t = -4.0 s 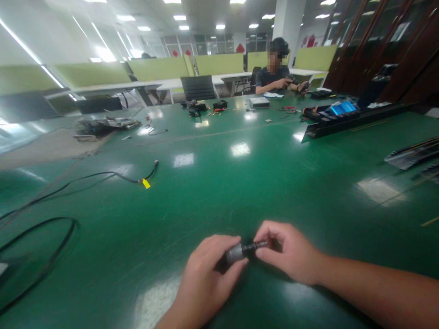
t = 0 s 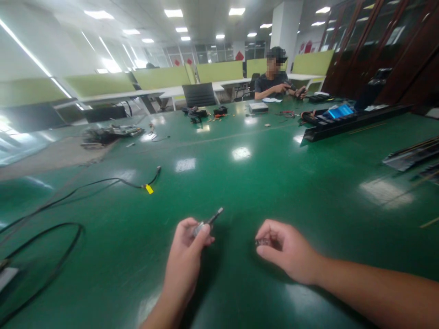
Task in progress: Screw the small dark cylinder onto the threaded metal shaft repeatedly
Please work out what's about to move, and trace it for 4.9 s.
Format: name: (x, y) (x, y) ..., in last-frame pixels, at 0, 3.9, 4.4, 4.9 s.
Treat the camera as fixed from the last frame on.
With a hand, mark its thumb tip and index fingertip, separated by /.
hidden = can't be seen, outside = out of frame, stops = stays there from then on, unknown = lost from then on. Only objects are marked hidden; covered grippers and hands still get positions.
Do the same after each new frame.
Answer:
right hand: (258, 251)/(260, 245) (261, 317)/(252, 300) (260, 314)/(253, 301) (257, 285)/(253, 276)

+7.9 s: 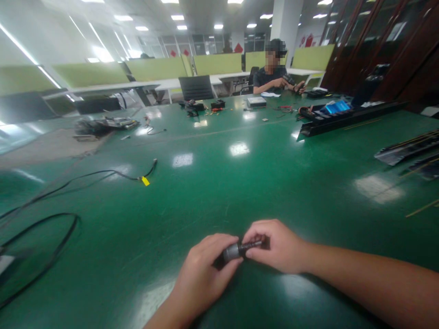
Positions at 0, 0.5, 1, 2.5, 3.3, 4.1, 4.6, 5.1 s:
grey cylindrical part with threaded shaft: (232, 252) (231, 252) (230, 253) (227, 252) (227, 252) (224, 251) stops
left hand: (235, 257)/(239, 243) (236, 259)/(239, 244) (235, 259)/(238, 244) (232, 258)/(235, 243) (231, 258)/(234, 243) (229, 256)/(233, 241) stops

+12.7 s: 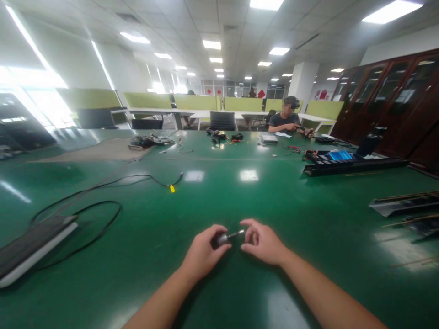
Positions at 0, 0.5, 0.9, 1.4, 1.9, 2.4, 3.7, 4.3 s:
grey cylindrical part with threaded shaft: (223, 239) (230, 245) stops
left hand: (228, 245)/(228, 233) (235, 253)/(236, 242) (238, 257)/(239, 246) (238, 252)/(240, 243) stops
right hand: (244, 247)/(241, 224) (244, 250)/(240, 232) (243, 254)/(238, 245) (244, 252)/(239, 247) (244, 253)/(240, 249) (244, 255)/(241, 250) (246, 253)/(245, 252) (245, 253)/(247, 251)

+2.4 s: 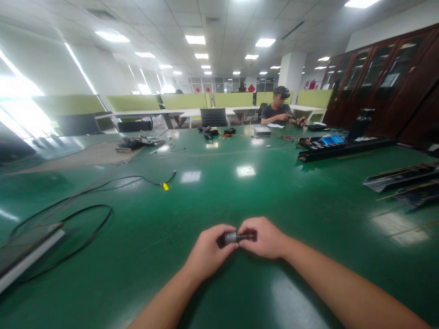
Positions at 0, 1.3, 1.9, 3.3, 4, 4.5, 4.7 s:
left hand: (236, 244)/(238, 234) (235, 245)/(236, 234) (235, 245)/(235, 233) (232, 241)/(233, 229) stops
right hand: (243, 244)/(239, 240) (245, 242)/(244, 241) (244, 242)/(245, 241) (248, 238)/(249, 237) stops

